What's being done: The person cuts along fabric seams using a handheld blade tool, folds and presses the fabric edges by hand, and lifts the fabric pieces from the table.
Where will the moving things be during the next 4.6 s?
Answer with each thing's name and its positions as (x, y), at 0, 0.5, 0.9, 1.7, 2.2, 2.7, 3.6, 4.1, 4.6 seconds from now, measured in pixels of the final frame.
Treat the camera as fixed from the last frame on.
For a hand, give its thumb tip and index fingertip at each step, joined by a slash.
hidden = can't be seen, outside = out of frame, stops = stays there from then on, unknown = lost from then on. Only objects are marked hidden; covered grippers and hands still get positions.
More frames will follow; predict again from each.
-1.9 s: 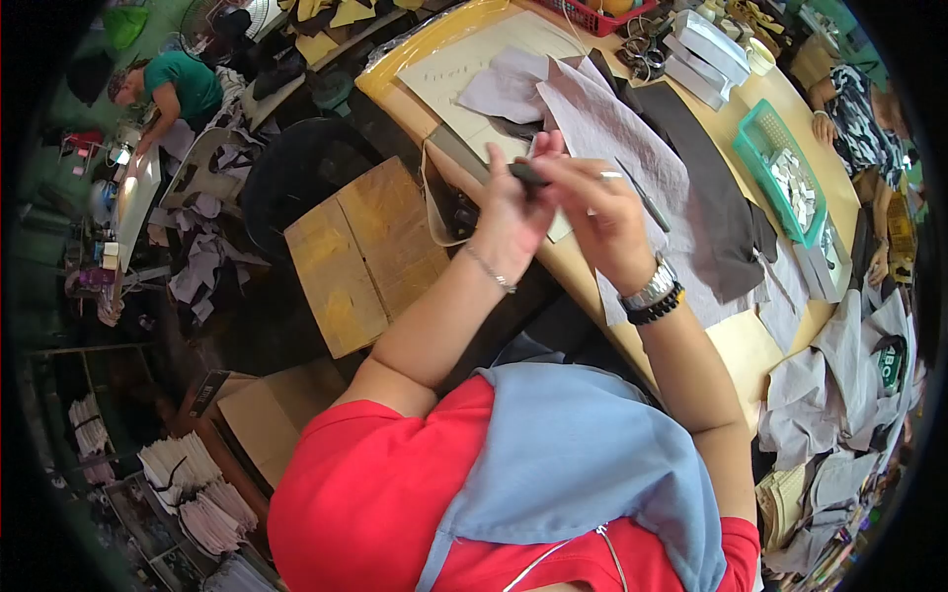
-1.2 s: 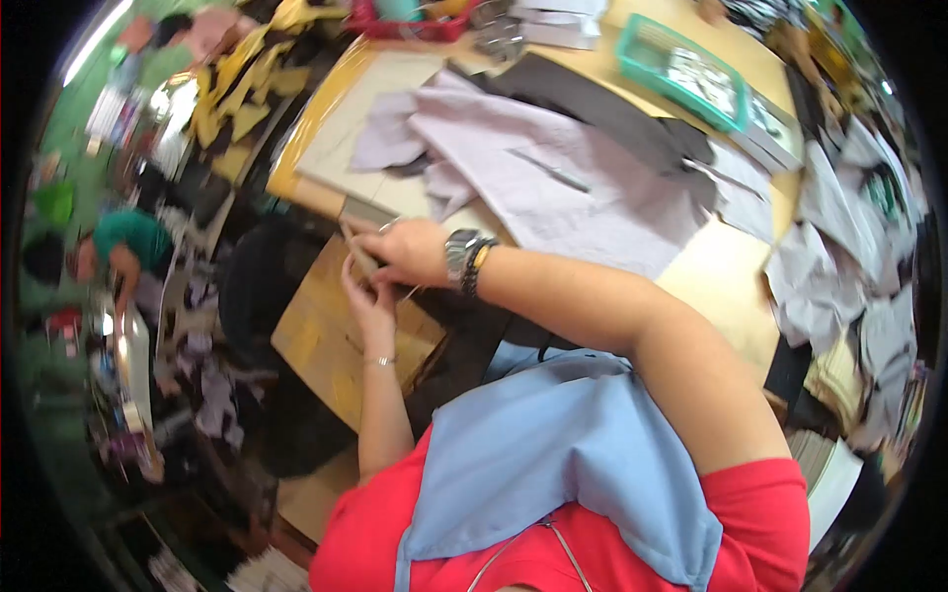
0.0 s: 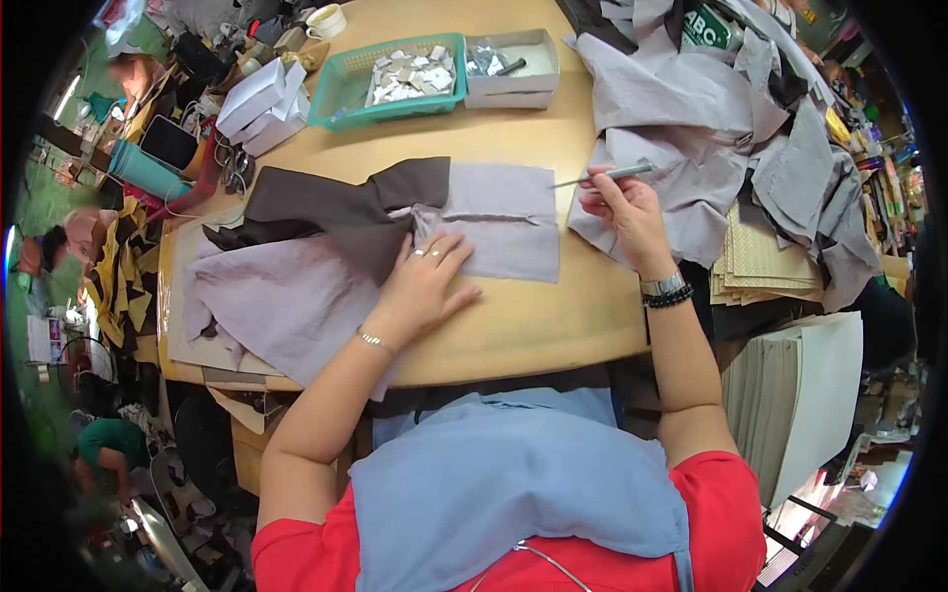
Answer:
grey-handled blade tool: (610, 175) (527, 172) (477, 177) (480, 185) (478, 184) (480, 182) (482, 173) (543, 165) (530, 232)
lilac and dark brown sewn fabric piece: (363, 244) (354, 249) (349, 253) (354, 255) (355, 255) (354, 255) (363, 252) (365, 255) (359, 278)
left hand: (475, 292)/(466, 245) (436, 227)/(431, 210) (436, 239)/(432, 217) (435, 237)/(433, 212) (436, 237)/(432, 212) (436, 236)/(432, 213) (455, 218)/(450, 214) (454, 217)/(449, 215) (457, 270)/(453, 261)
right hand: (598, 175)/(586, 173) (504, 189)/(500, 177) (461, 197)/(460, 189) (468, 204)/(467, 198) (468, 201)/(466, 195) (468, 203)/(469, 196) (477, 196)/(478, 187) (536, 187)/(536, 181) (504, 252)/(504, 246)

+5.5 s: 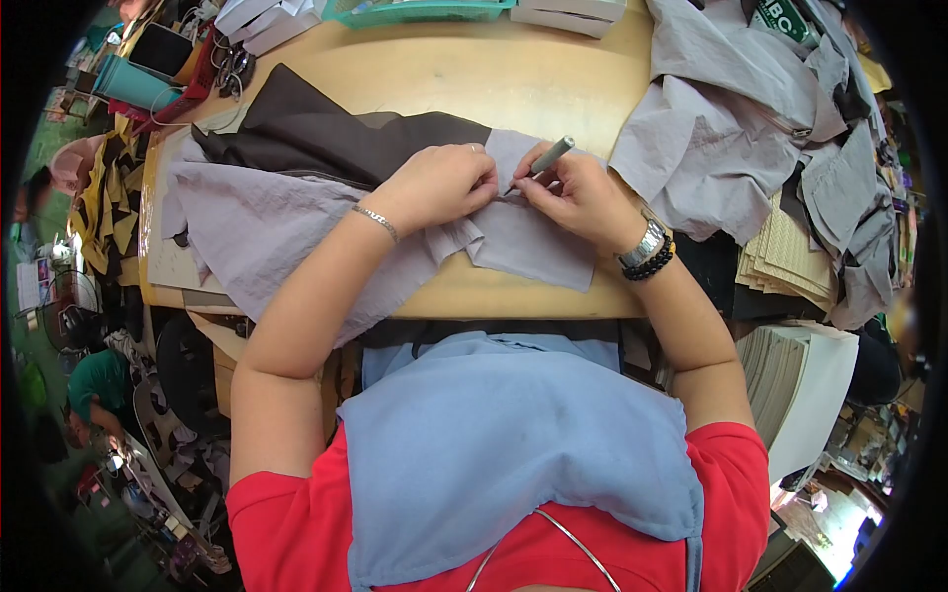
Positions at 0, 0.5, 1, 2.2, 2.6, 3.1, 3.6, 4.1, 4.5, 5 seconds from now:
grey-handled blade tool: (542, 161) (563, 163) (580, 171) (610, 192) (624, 200) (619, 194) (632, 200) (613, 154) (538, 155) (532, 165)
lilac and dark brown sewn fabric piece: (367, 195) (378, 198) (383, 199) (392, 201) (395, 201) (397, 203) (392, 202) (360, 194) stops
left hand: (489, 191)/(479, 187) (486, 193)/(481, 185) (504, 207)/(512, 200) (526, 211)/(525, 209) (525, 215)/(538, 210) (532, 218)/(545, 211) (549, 231)/(563, 223) (471, 199)/(468, 178) (428, 177)/(426, 170) (413, 181)/(434, 170)
right hand: (523, 187)/(521, 174) (551, 191)/(551, 183) (565, 199)/(563, 187) (595, 214)/(595, 208) (597, 212)/(597, 202) (601, 214)/(600, 210) (607, 214)/(608, 210) (581, 166)/(585, 161) (507, 175)/(509, 167) (504, 184)/(503, 177)

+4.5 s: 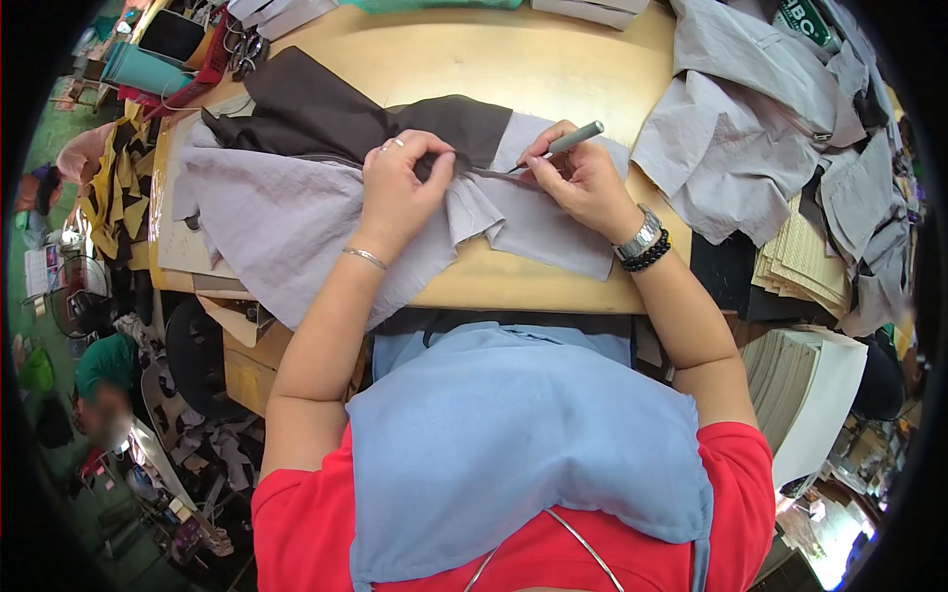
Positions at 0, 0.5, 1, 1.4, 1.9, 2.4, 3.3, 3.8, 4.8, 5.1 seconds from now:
grey-handled blade tool: (560, 145) (553, 155) (534, 167) (577, 158) (557, 141) (581, 170) (573, 155) (525, 202) (603, 153) (592, 160)
lilac and dark brown sewn fabric piece: (378, 178) (375, 179) (367, 177) (358, 177) (360, 181) (366, 180) (366, 174) (373, 178) (379, 178) (388, 184)
left hand: (447, 163)/(445, 156) (432, 168)/(453, 156) (438, 168)/(448, 151) (446, 183)/(460, 176) (461, 195)/(447, 174) (426, 196)/(412, 170) (460, 118)/(458, 112) (491, 123)/(472, 126) (514, 207)/(514, 189) (496, 217)/(495, 211)
right hand: (528, 164)/(530, 156) (525, 173)/(524, 166) (511, 181)/(510, 173) (544, 171)/(544, 166) (521, 142)/(510, 122) (572, 176)/(570, 167) (541, 172)/(561, 155) (519, 193)/(520, 182) (577, 128)/(554, 147) (555, 160)/(539, 145)

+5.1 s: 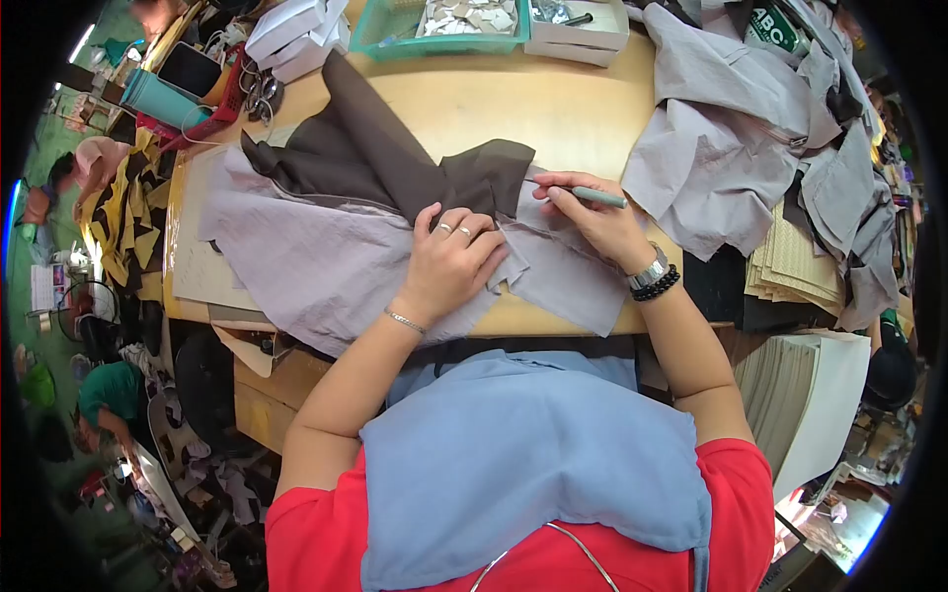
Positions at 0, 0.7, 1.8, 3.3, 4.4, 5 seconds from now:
grey-handled blade tool: (584, 192) (588, 223) (585, 243) (608, 239) (563, 237) (551, 206)
lilac and dark brown sewn fabric piece: (400, 222) (413, 228) (410, 230) (413, 238) stops
left hand: (500, 250)/(498, 244) (501, 260)/(532, 239) (503, 260)/(531, 240) (528, 261)/(521, 251) (528, 270)/(524, 260) (527, 272)/(527, 257)
right hand: (550, 195)/(535, 182) (555, 234)/(556, 229) (557, 242)/(554, 237) (576, 240)/(572, 236) (533, 239)/(525, 228) (516, 219)/(506, 208)

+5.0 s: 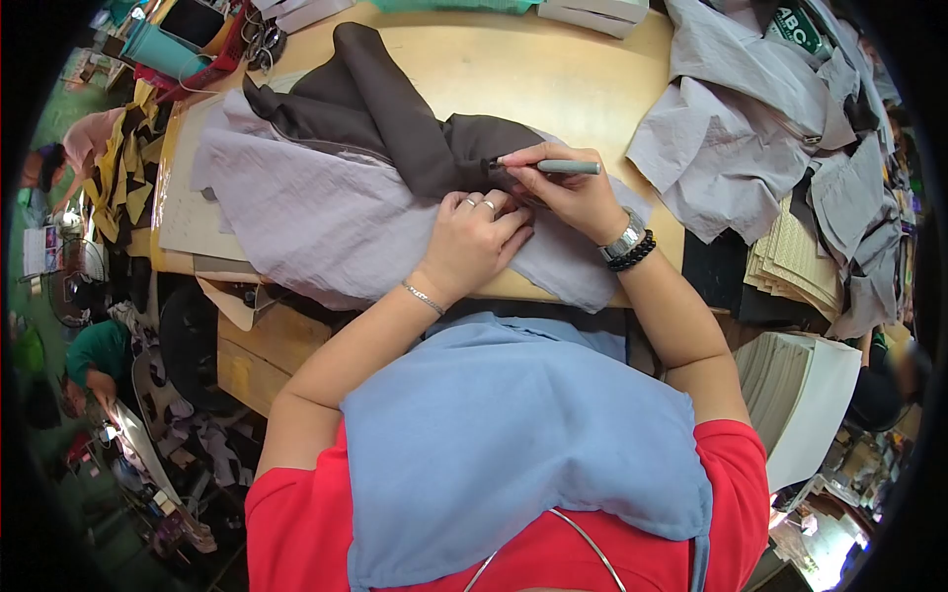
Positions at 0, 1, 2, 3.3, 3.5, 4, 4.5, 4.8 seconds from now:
grey-handled blade tool: (554, 166) (578, 99) stops
lilac and dark brown sewn fabric piece: (407, 192) (403, 173) (404, 174) (372, 173) (367, 176) (367, 168) stops
left hand: (523, 233)/(525, 217) (540, 183)/(549, 161) (531, 184)/(537, 166) (471, 204)/(464, 170) (467, 205)/(459, 170) (453, 208)/(447, 173) (446, 172)/(436, 163) (442, 161)/(435, 159)
right hand: (517, 175)/(507, 163) (581, 190)/(582, 171) (589, 194)/(595, 167) (516, 201)/(504, 165) (507, 201)/(490, 164) (506, 201)/(470, 163) (489, 192)/(471, 169) (460, 179)/(463, 173)

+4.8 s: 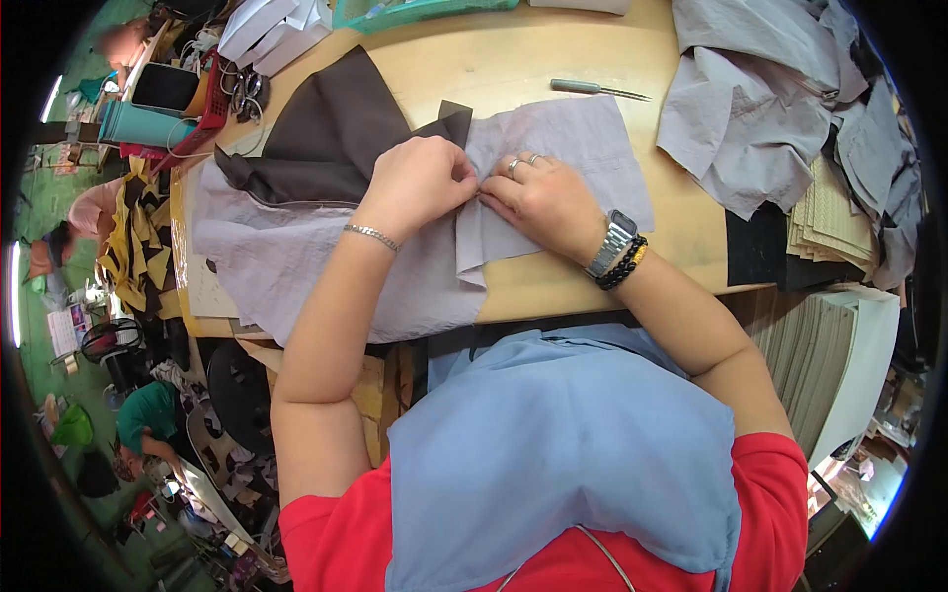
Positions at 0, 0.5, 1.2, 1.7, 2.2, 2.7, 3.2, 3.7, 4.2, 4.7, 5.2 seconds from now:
grey-handled blade tool: (592, 89) (592, 89) (592, 89) (592, 89) (592, 89) (592, 89) (592, 89) (592, 89) (592, 89) (589, 82) (708, 82)
lilac and dark brown sewn fabric piece: (388, 200) (389, 195) (394, 192) (396, 195) (381, 199) (421, 212) hidden (867, 137) stops
lilac and dark brown sewn fabric piece: (745, 101) (745, 101) (745, 101) (745, 101) (745, 101) (745, 101) (745, 101) (745, 101) outside (457, 172) (487, 149)
left hand: (468, 184)/(459, 181) (469, 186)/(456, 179) (489, 195)/(484, 169) (503, 236)/(489, 190) (434, 255)/(399, 210) (563, 330)/(553, 289) (490, 267)/(489, 244) (504, 271)/(503, 253) (473, 217)/(467, 183) (314, 216)/(343, 186) (331, 148)/(351, 131)
right hand: (490, 200)/(493, 192) (493, 210)/(484, 190) (586, 213)/(601, 174) (583, 214)/(605, 159) (608, 204)/(633, 150) (568, 243)/(545, 195) unknown

